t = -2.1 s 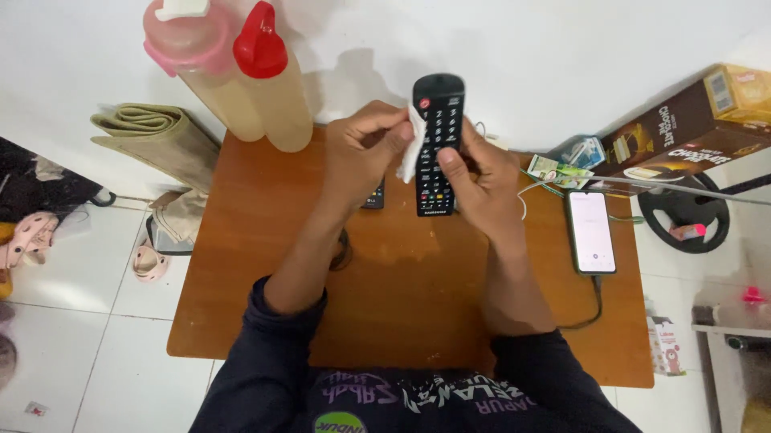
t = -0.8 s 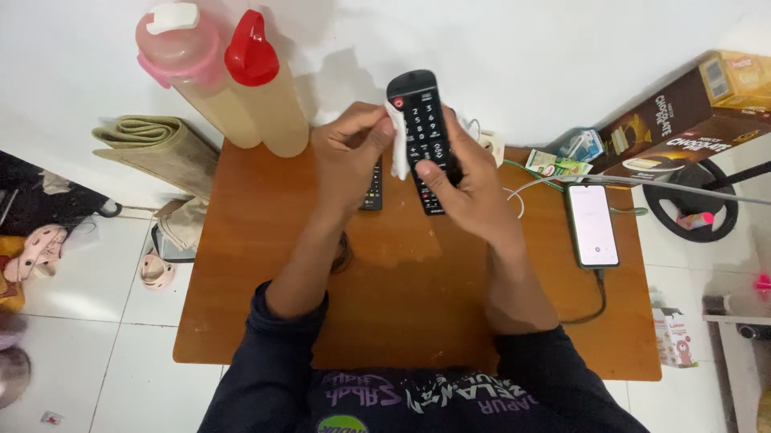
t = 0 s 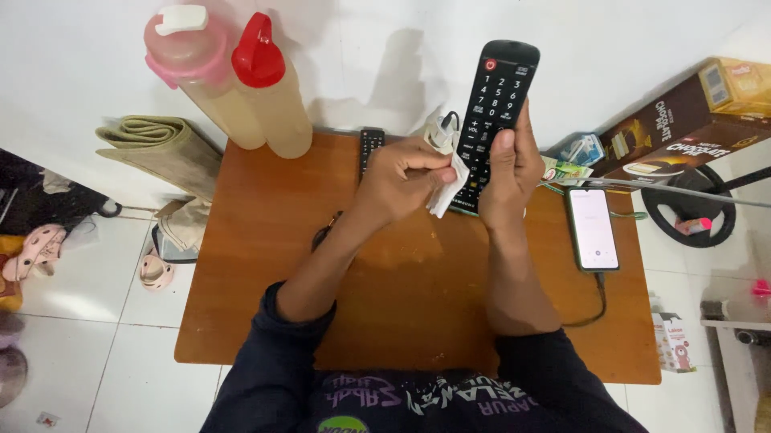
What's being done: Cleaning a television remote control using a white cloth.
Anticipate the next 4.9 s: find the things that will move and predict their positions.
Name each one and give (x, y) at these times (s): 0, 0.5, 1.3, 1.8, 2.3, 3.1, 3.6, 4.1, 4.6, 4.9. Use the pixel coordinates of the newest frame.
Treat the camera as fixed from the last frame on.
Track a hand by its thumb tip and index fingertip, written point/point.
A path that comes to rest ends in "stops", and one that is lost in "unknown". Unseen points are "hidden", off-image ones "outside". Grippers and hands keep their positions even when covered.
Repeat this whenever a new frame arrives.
black Samsung remote control: (490, 126) (483, 127) (421, 152) (512, 120) (507, 123) (499, 129) (481, 133) (464, 138) (443, 148) (440, 150)
white cloth: (449, 185) (448, 184) (386, 123) (463, 183) (465, 175) (460, 146) (441, 153) (419, 134) (409, 137) (406, 136)
left hand: (451, 172)/(453, 162) (446, 170)/(448, 157) (376, 110)/(384, 102) (465, 174)/(464, 159) (464, 170)/(463, 153) (465, 169)/(469, 147) (438, 146)/(446, 140) (404, 121)/(418, 129) (403, 124)/(415, 124) (396, 118)/(413, 116)
right hand: (505, 129)/(517, 88) (500, 127)/(510, 88) (424, 158)/(427, 109) (528, 120)/(545, 82) (545, 125)/(511, 99) (502, 128)/(504, 96) (465, 133)/(505, 85) (449, 136)/(488, 88) (433, 151)/(463, 93) (427, 154)/(460, 92)

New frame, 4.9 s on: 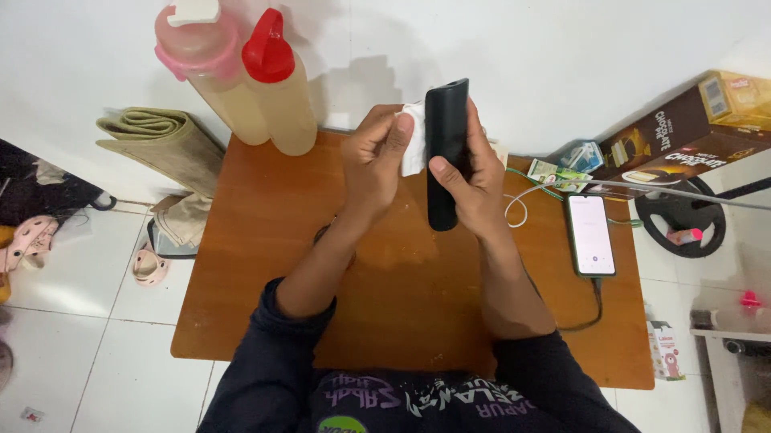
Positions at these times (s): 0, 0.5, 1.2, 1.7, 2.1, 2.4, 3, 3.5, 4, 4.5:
black Samsung remote control: (446, 153) (440, 153) (449, 150) (518, 132) (568, 127) (579, 140) (535, 131) (447, 153) (430, 157) (434, 153)
white cloth: (413, 137) (407, 132) (423, 153) (471, 181) (481, 192) (486, 198) (476, 180) (432, 150) (407, 129) (410, 132)
left hand: (405, 120)/(421, 119) (393, 111)/(412, 110) (422, 132)/(426, 128) (472, 172)/(473, 164) (485, 191)/(483, 177) (490, 199)/(489, 187) (479, 177)/(476, 163) (429, 139)/(426, 124) (401, 118)/(400, 107) (405, 116)/(406, 106)
right hand: (433, 157)/(467, 97) (424, 163)/(455, 97) (433, 158)/(471, 98) (510, 131)/(557, 97) (573, 126)/(607, 94) (594, 134)/(615, 107) (550, 138)/(569, 100) (450, 151)/(477, 105) (427, 161)/(447, 108) (413, 179)/(439, 102)

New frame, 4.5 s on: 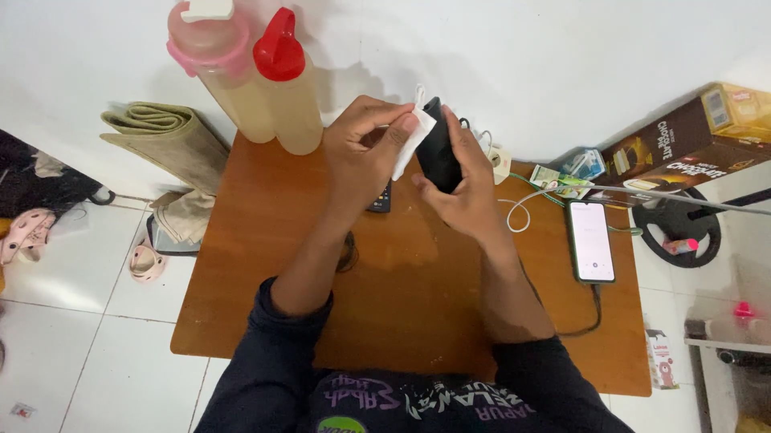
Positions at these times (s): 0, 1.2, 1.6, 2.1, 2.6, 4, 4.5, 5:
black Samsung remote control: (438, 154) (443, 173) (453, 183) (455, 177) (446, 174) (442, 164) (440, 161) (439, 174)
white cloth: (416, 132) (414, 156) (414, 160) (413, 153) (411, 146) (410, 145) (410, 142) (412, 139)
left hand: (411, 116)/(412, 106) (424, 135)/(426, 127) (425, 137)/(429, 128) (420, 131)/(424, 120) (413, 120)/(420, 113) (411, 123)/(419, 109) (407, 121)/(413, 106) (412, 126)/(415, 108)
right hand: (417, 180)/(445, 104) (443, 200)/(437, 138) (450, 208)/(429, 176) (461, 181)/(440, 157) (460, 171)/(436, 143) (451, 147)/(458, 127) (441, 162)/(453, 125) (425, 179)/(428, 150)

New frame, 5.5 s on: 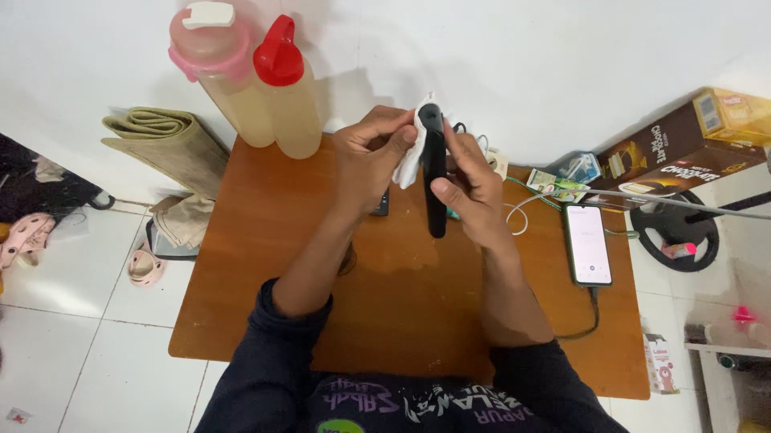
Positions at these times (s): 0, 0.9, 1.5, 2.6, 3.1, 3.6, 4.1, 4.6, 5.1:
black Samsung remote control: (435, 168) (432, 174) (459, 145) (417, 150) (444, 127) (413, 145) (429, 122) (418, 132) (415, 137)
white cloth: (411, 147) (403, 138) (438, 167) (391, 129) (434, 150) (384, 116) (414, 134) (400, 127) (389, 120)
left hand: (412, 130)/(417, 116) (401, 117)/(409, 106) (439, 146)/(440, 129) (380, 107)/(388, 89) (432, 137)/(431, 108) (368, 100)/(379, 80) (412, 119)/(410, 93) (392, 111)/(396, 89) (377, 104)/(383, 79)
right hand: (437, 183)/(442, 133) (438, 177)/(429, 128) (455, 161)/(476, 101) (435, 180)/(423, 122) (453, 150)/(457, 118) (436, 168)/(417, 138) (431, 157)/(443, 111) (431, 163)/(437, 118) (440, 160)/(426, 125)

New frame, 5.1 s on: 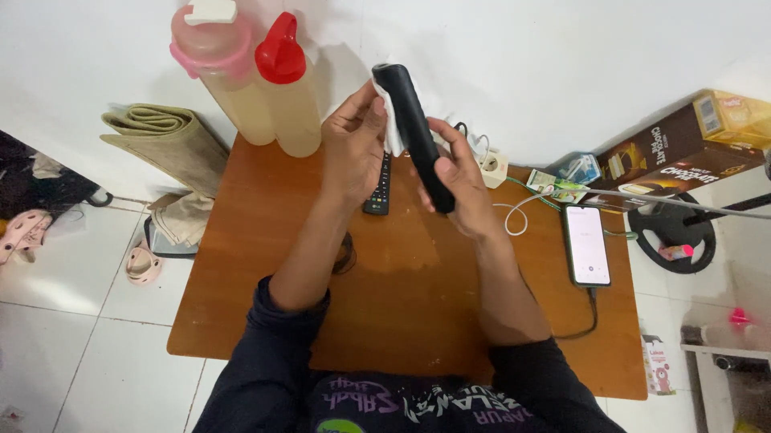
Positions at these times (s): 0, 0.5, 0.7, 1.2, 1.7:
black Samsung remote control: (416, 136) (449, 120) (443, 124) (409, 143) (431, 105)
white cloth: (390, 118) (430, 132) (424, 135) (382, 119) (414, 132)
left hand: (378, 102)/(384, 77) (430, 130)/(430, 102) (421, 124)/(427, 100) (369, 99)/(381, 79) (414, 118)/(418, 92)
right hand: (441, 159)/(427, 124) (415, 166)/(469, 112) (417, 176)/(466, 125) (420, 186)/(415, 129) (412, 164)/(453, 110)

